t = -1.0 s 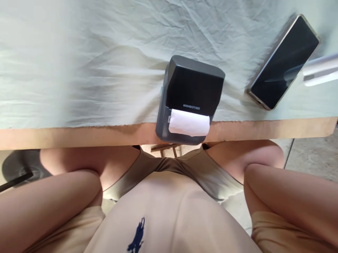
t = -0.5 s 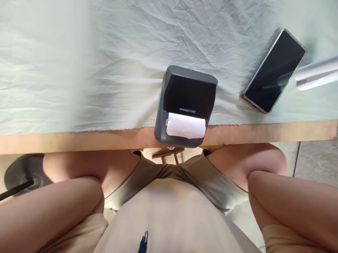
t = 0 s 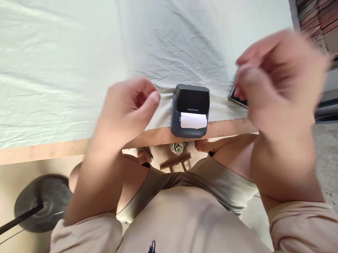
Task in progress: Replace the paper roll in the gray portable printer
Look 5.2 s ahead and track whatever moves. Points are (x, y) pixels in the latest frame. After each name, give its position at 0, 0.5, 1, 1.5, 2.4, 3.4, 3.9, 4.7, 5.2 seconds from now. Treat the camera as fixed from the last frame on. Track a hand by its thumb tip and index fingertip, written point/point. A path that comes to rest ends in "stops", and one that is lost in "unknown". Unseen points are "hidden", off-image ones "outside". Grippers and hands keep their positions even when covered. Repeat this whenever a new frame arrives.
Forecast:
gray portable printer: (190, 111) (192, 112) (193, 112) (187, 113) (188, 110) (189, 111) (191, 103) (186, 101) (186, 101)
thin paper roll with wide black core: (193, 121) hidden hidden hidden hidden (197, 103) (306, 31) (226, 78) (226, 78)
left hand: (159, 94)/(150, 105) (170, 114)/(179, 118) (181, 85)/(176, 89) (162, 90)/(185, 98) (165, 86)/(190, 90) (185, 87)/(189, 96) (179, 86)/(189, 96) (170, 86)/(188, 96) (181, 86)/(189, 94)
right hand: (237, 64)/(221, 70) (204, 107)/(200, 110) (201, 104)/(202, 88) (214, 92)/(197, 92) (202, 115)/(205, 81) (198, 99)/(206, 101) (276, 27)/(255, 36) (226, 78)/(231, 55) (266, 84)/(284, 60)

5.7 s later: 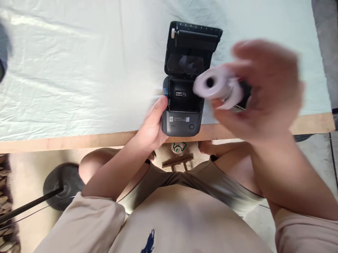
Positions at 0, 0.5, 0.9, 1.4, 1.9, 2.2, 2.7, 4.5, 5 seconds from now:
gray portable printer: (183, 102) (181, 104) (180, 104) (182, 106) (178, 111) (179, 108) (185, 106) stops
white paper roll with narrow core: (217, 84) (170, 101) (173, 112) hidden hidden hidden (179, 120) hidden (287, 70)
left hand: (169, 88)/(181, 99) (170, 93)/(179, 100) (183, 109)/(178, 99) (186, 119)/(175, 97) (170, 98)/(180, 104) (158, 90)/(176, 96) (165, 92)/(179, 99) (174, 95)/(178, 102) (174, 96)/(180, 100)
right hand: (218, 100)/(221, 52) (192, 94)/(188, 101) (195, 100)/(189, 107) (163, 110)/(158, 69) (181, 111)/(172, 91) (186, 110)/(179, 91) (201, 88)/(204, 79) unknown

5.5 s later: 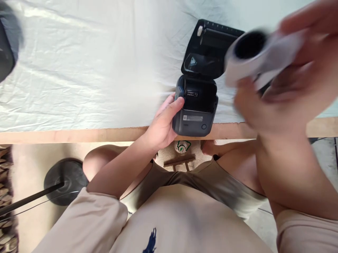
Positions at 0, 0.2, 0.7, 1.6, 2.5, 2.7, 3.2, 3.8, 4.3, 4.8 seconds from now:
gray portable printer: (195, 102) (195, 103) (193, 99) (195, 107) (197, 108) (197, 110) (200, 102) (198, 106) (196, 100) (190, 98)
thin paper roll with wide black core: (222, 82) (214, 85) (200, 100) hidden hidden hidden (201, 106) (232, 83) (264, 56) (233, 77)
left hand: (186, 90)/(187, 97) (187, 89)/(190, 95) (186, 88)/(190, 97) (189, 98)/(189, 93) (173, 88)/(189, 98) (175, 88)/(191, 98) (185, 91)/(196, 98) (189, 93)/(191, 97) (179, 90)/(189, 97) (171, 87)/(184, 92)

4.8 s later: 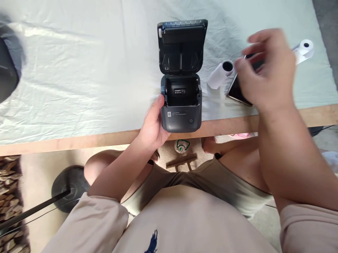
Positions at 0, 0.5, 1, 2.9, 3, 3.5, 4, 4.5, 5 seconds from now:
gray portable printer: (181, 98) (182, 97) (182, 98) (182, 98) (182, 98) (181, 98) (185, 98) (187, 103) (184, 97)
white paper roll with narrow core: (303, 51) (303, 51) (303, 51) (324, 49) (328, 45) outside hidden (192, 91) (179, 104)
left hand: (162, 90)/(174, 93) (162, 90)/(175, 90) (163, 88)/(177, 92) (162, 88)/(173, 92) (162, 88)/(173, 92) (162, 89)/(173, 91) (170, 88)/(179, 96) (178, 91)/(179, 96) (179, 97)/(180, 98)
right hand: (232, 74)/(239, 48) (241, 92)/(264, 65) (239, 93)/(262, 66) (319, 28)/(316, 16) (318, 27)/(320, 11) (325, 42)/outside (224, 86)/(231, 34) (199, 93)/(191, 93) (179, 116)/(185, 119)

